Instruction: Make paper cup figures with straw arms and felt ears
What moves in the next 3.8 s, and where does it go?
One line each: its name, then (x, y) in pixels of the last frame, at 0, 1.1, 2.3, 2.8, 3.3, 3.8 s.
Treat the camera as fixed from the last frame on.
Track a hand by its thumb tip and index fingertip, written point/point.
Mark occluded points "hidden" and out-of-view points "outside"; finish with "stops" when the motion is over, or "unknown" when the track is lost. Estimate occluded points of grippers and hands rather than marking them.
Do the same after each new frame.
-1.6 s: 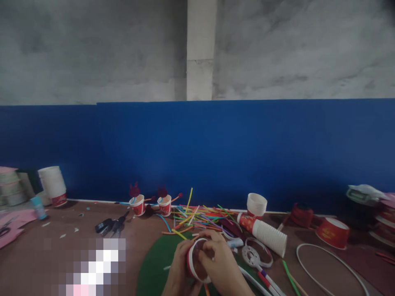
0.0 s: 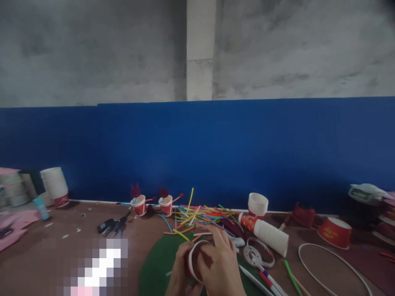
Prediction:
red paper cup with orange and purple straw arms: (198, 261) (201, 262) (198, 266) (204, 270) (200, 270) (202, 274)
left hand: (201, 273)/(192, 247) (206, 285)/(198, 246) (200, 279)/(196, 252) outside/(202, 250) outside/(204, 265) outside/(211, 261)
right hand: (205, 255)/(195, 255) (204, 232)/(209, 244) (220, 221)/(217, 216) (211, 261)/(209, 262) (204, 261)/(196, 249) (205, 261)/(199, 267)

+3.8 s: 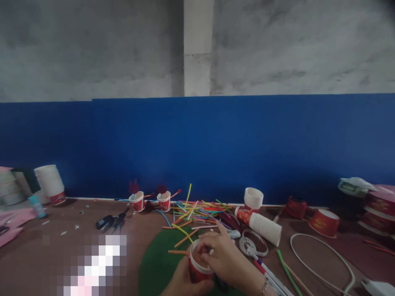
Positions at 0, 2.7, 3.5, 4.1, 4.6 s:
red paper cup with orange and purple straw arms: (200, 263) hidden (165, 216) stops
dark-handled scissors: hidden hidden (221, 266) (218, 253) (232, 266)

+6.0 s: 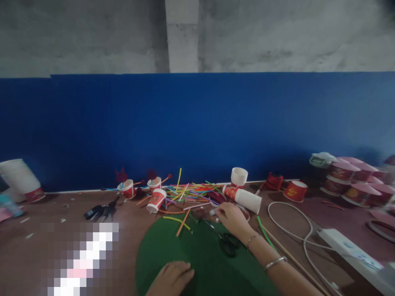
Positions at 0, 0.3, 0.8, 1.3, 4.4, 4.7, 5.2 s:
red paper cup with orange and purple straw arms: (156, 201) (156, 201) (156, 201) (156, 201) (199, 238) (202, 240) (196, 233)
left hand: outside/(196, 277) outside/(191, 292) unknown
right hand: (218, 211)/(218, 217) (207, 239)/(206, 245) (208, 272)/(197, 259) (203, 279)/(203, 282) (196, 217)/(190, 219) (199, 203)/(194, 202) (195, 221)/(189, 220)

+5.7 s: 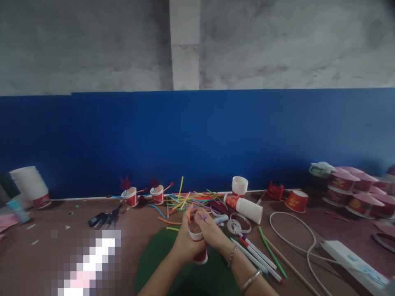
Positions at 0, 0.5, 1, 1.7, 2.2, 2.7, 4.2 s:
red paper cup with orange and purple straw arms: (198, 244) (192, 237) (195, 243) (187, 238) (188, 239) (190, 248) (175, 238)
left hand: (210, 238)/(193, 203) (199, 226)/(177, 201) (206, 231)/(183, 201) (191, 221)/(172, 203) (187, 221)/(181, 208) (190, 225)/(188, 225) (206, 242)/(207, 213)
right hand: (194, 213)/(190, 214) (195, 216)/(190, 211) (192, 217)/(189, 222) (201, 212)/(194, 212) (185, 246)/(183, 232) (190, 256)/(184, 238) (206, 227)/(203, 217)

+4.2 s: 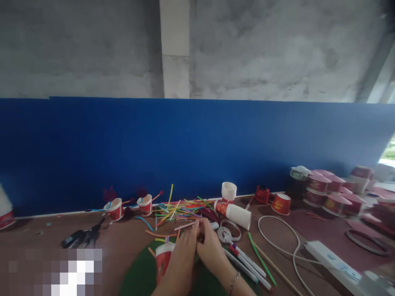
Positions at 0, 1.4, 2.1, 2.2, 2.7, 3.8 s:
large thin white tape roll: (231, 230) (206, 221) (218, 217) (205, 229) (182, 241) (188, 215)
small clear tape roll: (223, 234) hidden (193, 236) stops
left hand: (196, 253)/(197, 222) (191, 236)/(195, 222) (188, 234)/(195, 230) (188, 233)/(196, 229) (171, 221)/(178, 216) (181, 231)/(191, 214)
right hand: (196, 237)/(192, 226) (211, 223)/(209, 225) (223, 225)/(218, 226) (219, 226)/(213, 225) (191, 262)/(187, 259) (190, 226)/(189, 235)

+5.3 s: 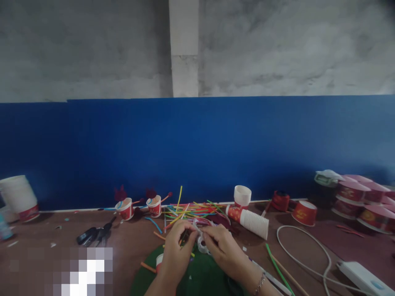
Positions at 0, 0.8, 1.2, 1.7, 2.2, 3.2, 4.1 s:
red paper cup with orange and purple straw arms: (160, 264) (160, 264) (160, 264) (160, 264) (160, 264) (188, 273) (181, 279)
large thin white tape roll: (193, 230) (217, 220) (238, 242) stops
left hand: (197, 231)/(197, 236) (171, 213)/(171, 216) (185, 227)/(185, 230) (162, 238)/(162, 242) (172, 256)/(173, 246) (184, 250)/(189, 246) unknown
right hand: (202, 233)/(200, 246) (218, 220)/(222, 233) (200, 231)/(198, 229) (201, 227)/(201, 231) (193, 246)/(194, 241) (196, 244)/(195, 223) (192, 246)/(187, 235)

